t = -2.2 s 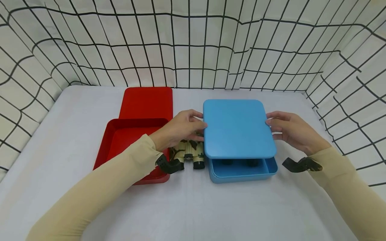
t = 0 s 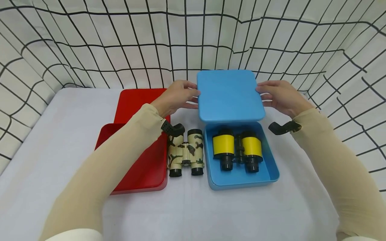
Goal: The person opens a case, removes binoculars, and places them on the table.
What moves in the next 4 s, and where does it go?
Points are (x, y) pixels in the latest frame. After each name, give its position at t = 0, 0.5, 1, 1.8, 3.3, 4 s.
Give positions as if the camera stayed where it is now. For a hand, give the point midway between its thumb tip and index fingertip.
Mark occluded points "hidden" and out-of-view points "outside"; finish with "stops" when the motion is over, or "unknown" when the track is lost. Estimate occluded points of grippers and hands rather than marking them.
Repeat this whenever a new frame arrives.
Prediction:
light blue case lid: (230, 95) (228, 95) (228, 95) (225, 100) (225, 107) (224, 108)
left hand: (192, 90) (192, 91) (194, 90) (193, 96) stops
right hand: (248, 87) (244, 87) (242, 89) (240, 94) (238, 101) (239, 103)

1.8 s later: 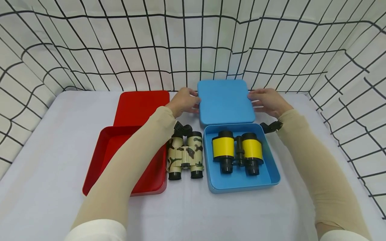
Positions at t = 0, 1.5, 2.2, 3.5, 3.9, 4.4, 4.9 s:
light blue case lid: (225, 102) (224, 109) stops
left hand: (192, 98) (192, 101) (193, 100) (193, 112) (194, 117) (197, 124) (198, 133)
right hand: (240, 95) (238, 102) (239, 105) (243, 111) (245, 115) (247, 121) (243, 131)

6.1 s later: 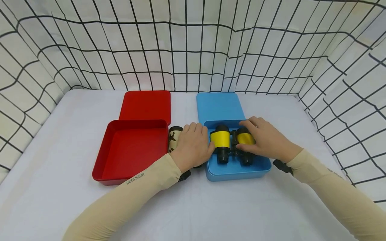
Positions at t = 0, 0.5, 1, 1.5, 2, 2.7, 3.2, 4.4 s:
right hand: (231, 135) (229, 139) (224, 147) (222, 146) (223, 146) stops

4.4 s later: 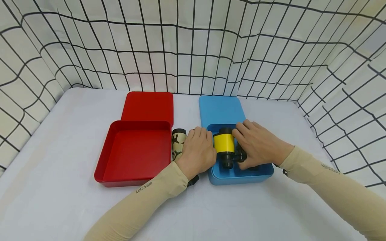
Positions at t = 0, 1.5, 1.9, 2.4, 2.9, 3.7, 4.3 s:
yellow and black binoculars: (238, 147) (265, 135) (272, 135) (279, 132) (287, 132) (292, 136) (289, 141)
right hand: (229, 150) (256, 137) (262, 137) (270, 134) (277, 135) (282, 138) (280, 144)

